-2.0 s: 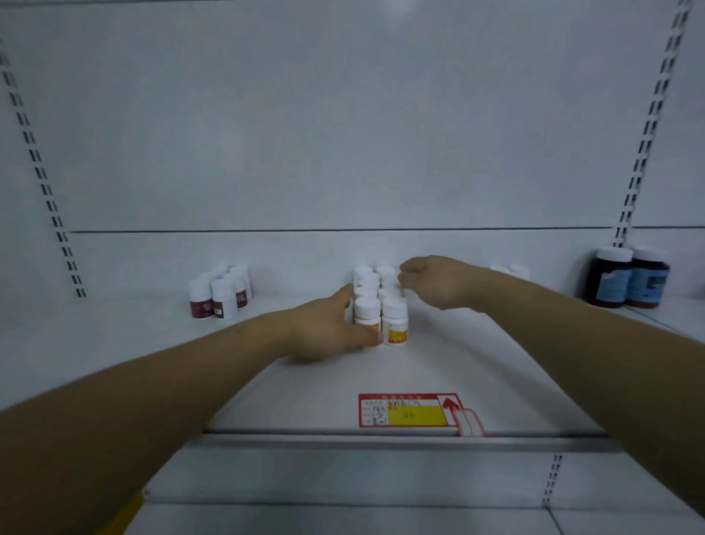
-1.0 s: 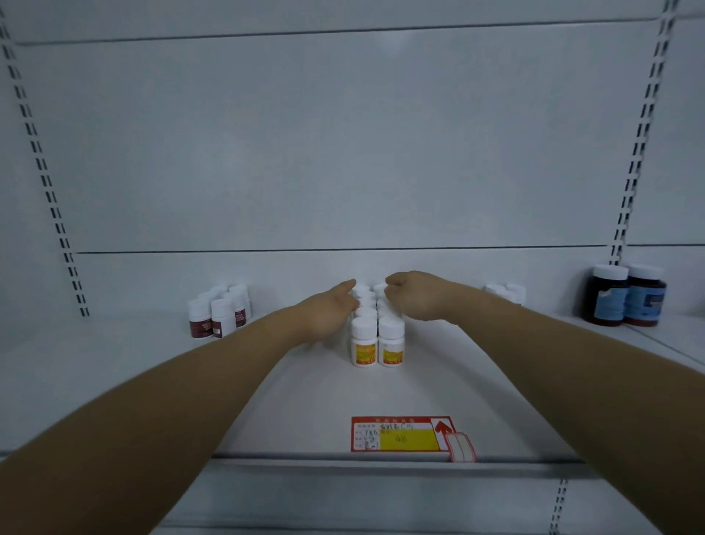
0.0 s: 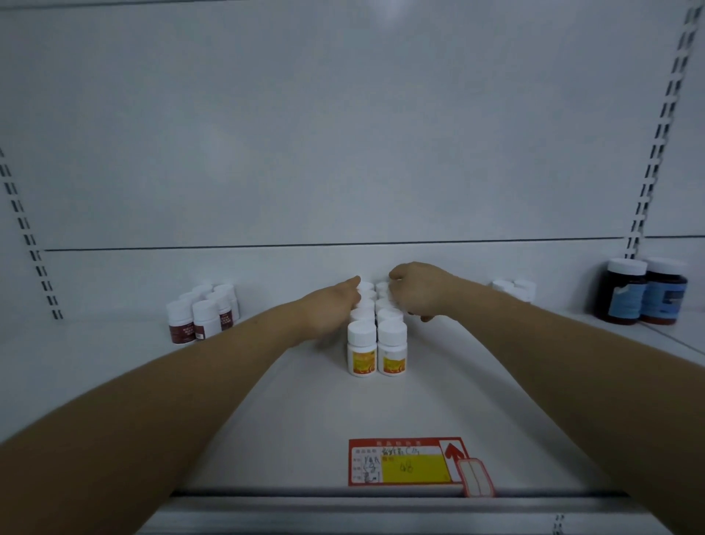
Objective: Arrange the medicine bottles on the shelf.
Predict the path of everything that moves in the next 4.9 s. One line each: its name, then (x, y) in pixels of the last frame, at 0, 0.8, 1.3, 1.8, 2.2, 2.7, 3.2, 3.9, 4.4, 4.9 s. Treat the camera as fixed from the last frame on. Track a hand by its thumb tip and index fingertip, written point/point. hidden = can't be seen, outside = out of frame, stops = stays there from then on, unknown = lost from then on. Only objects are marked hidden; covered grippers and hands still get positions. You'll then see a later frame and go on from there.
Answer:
dark bottle with light blue label and white cap: (662, 291) (662, 291) (662, 291) (662, 291) (662, 291) (662, 291) (662, 291) (662, 291) (660, 290) (681, 291)
left hand: (356, 287)/(357, 276) (374, 312)/(360, 284) (386, 338)/(363, 285) (532, 399)/(495, 323) (556, 384)/(497, 329) (535, 327)/(509, 303) (518, 323)/(499, 303) (653, 336)/(587, 282) (650, 314)/(590, 285) (637, 306)/(598, 282)
right hand: (400, 293)/(400, 293) (382, 287)/(382, 278) (398, 280)/(398, 286) (545, 311)/(544, 284) (567, 329)/(564, 297) (527, 307)/(513, 281) (528, 296)/(512, 278) (698, 293)/(691, 250) (662, 289)/(647, 258) (679, 286)/(667, 259)

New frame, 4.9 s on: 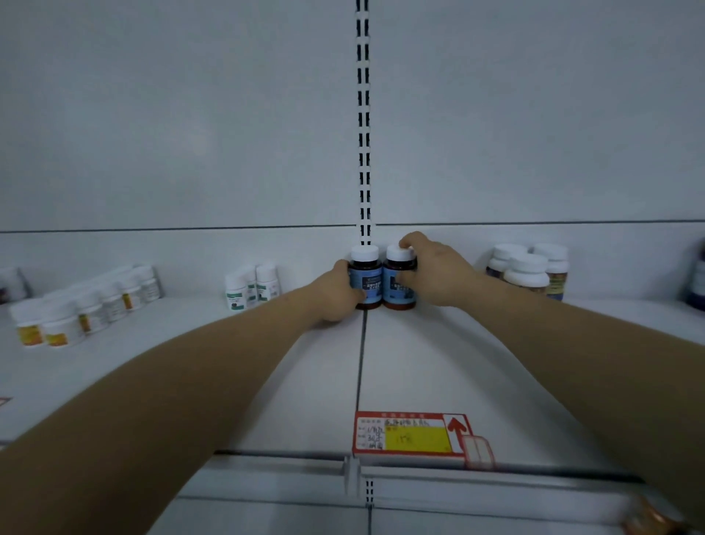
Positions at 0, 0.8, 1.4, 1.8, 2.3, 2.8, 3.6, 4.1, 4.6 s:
left hand: (365, 291)/(352, 268) (434, 299)/(414, 260) (527, 305)/(474, 262) (529, 315)/(514, 283) (581, 275)/(528, 212) outside outside outside outside/(693, 255)
right hand: (397, 273)/(401, 246) (487, 245)/(502, 210) (549, 287)/(551, 233) (546, 279)/(545, 249) (604, 248)/(608, 203) outside outside outside outside

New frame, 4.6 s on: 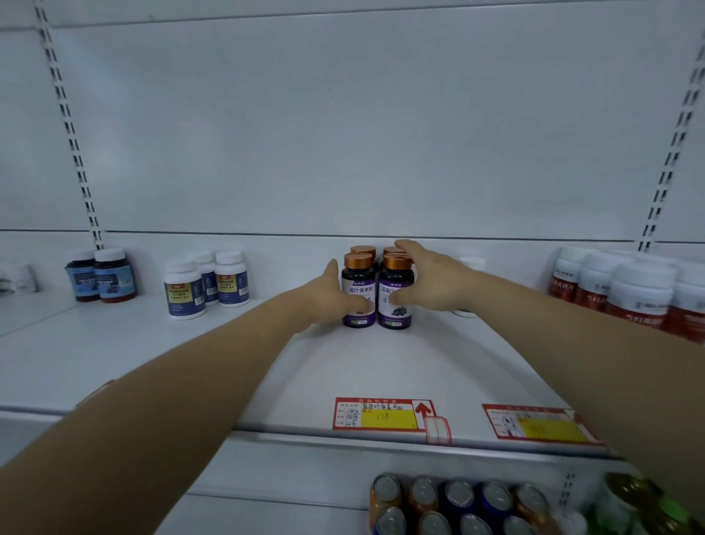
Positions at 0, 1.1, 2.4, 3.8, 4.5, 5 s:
left hand: (370, 304)/(341, 263) (618, 348)/(581, 289) (655, 323)/(618, 284) outside outside outside
right hand: (390, 295)/(394, 241) (691, 300)/(693, 248) (664, 310)/(652, 251) outside outside outside

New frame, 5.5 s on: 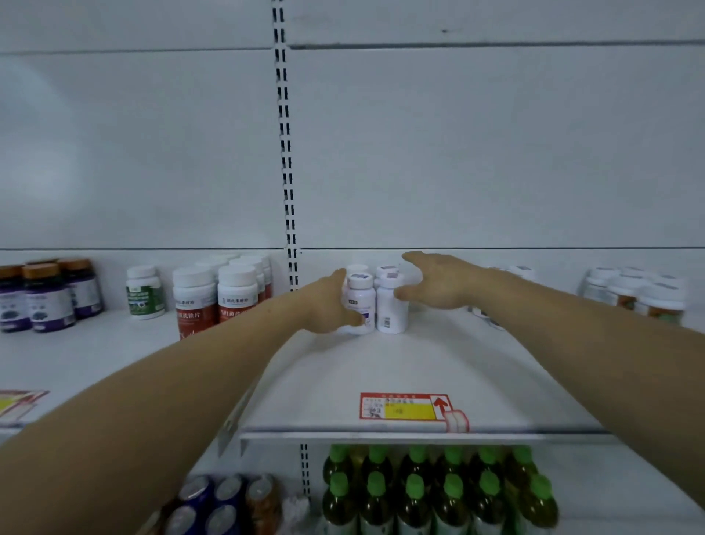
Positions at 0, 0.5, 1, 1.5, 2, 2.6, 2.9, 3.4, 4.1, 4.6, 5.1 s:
left hand: (364, 315)/(347, 271) (439, 318)/(424, 269) (527, 317)/(498, 282) (522, 317)/(518, 288) (519, 318)/(487, 279) (521, 324)/(492, 290) (518, 325)/(491, 294) (525, 311)/(487, 276) (677, 330)/(621, 290) (687, 335)/(640, 289) (680, 332)/(638, 285)
right hand: (392, 289)/(405, 250) (506, 293)/(513, 253) (527, 300)/(525, 263) (528, 291)/(523, 269) (532, 291)/(523, 265) (539, 297)/(524, 269) (536, 297)/(522, 266) (547, 279)/(541, 245) (702, 286)/(684, 252) (658, 310)/(635, 270) (654, 309)/(634, 272)

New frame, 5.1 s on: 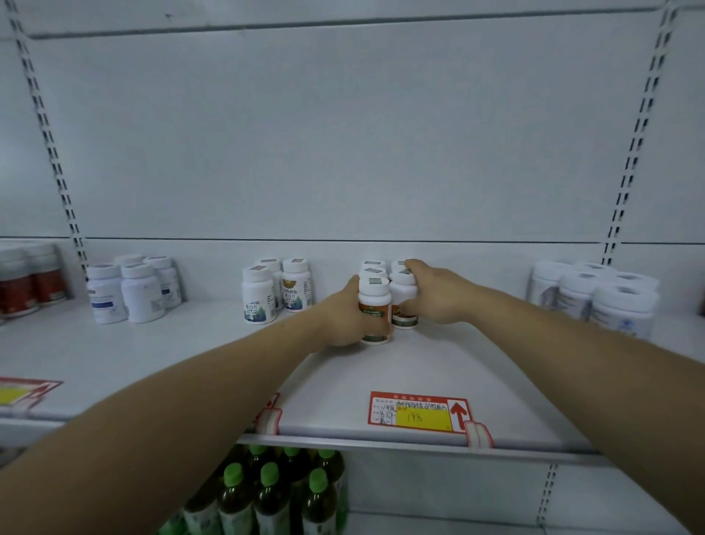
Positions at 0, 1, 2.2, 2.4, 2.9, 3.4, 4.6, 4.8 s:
left hand: (390, 328)/(383, 279) (467, 320)/(458, 267) (632, 313)/(628, 291) (638, 312)/(621, 279) (622, 321)/(630, 292) (623, 322)/(597, 281) outside outside
right hand: (397, 304)/(402, 266) (543, 263)/(553, 221) (605, 282)/(593, 281) (603, 295)/(597, 289) (600, 293)/(599, 291) (601, 294)/(590, 288) outside outside

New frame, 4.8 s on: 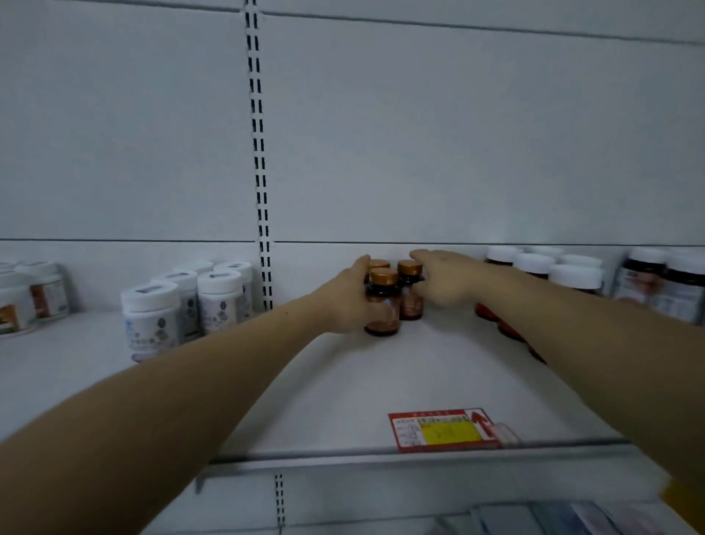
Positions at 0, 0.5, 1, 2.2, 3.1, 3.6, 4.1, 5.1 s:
left hand: (393, 306)/(377, 258) (388, 304)/(379, 265) (393, 306)/(386, 262) (596, 317)/(559, 256) (576, 324)/(531, 252) (581, 312)/(533, 244) (568, 264)/(520, 240) (582, 267)/(547, 250)
right hand: (408, 285)/(410, 252) (407, 282)/(402, 264) (411, 283)/(408, 246) (589, 314)/(571, 255) (565, 298)/(554, 250) (570, 291)/(553, 247) (565, 272)/(548, 246) (558, 259)/(542, 266)

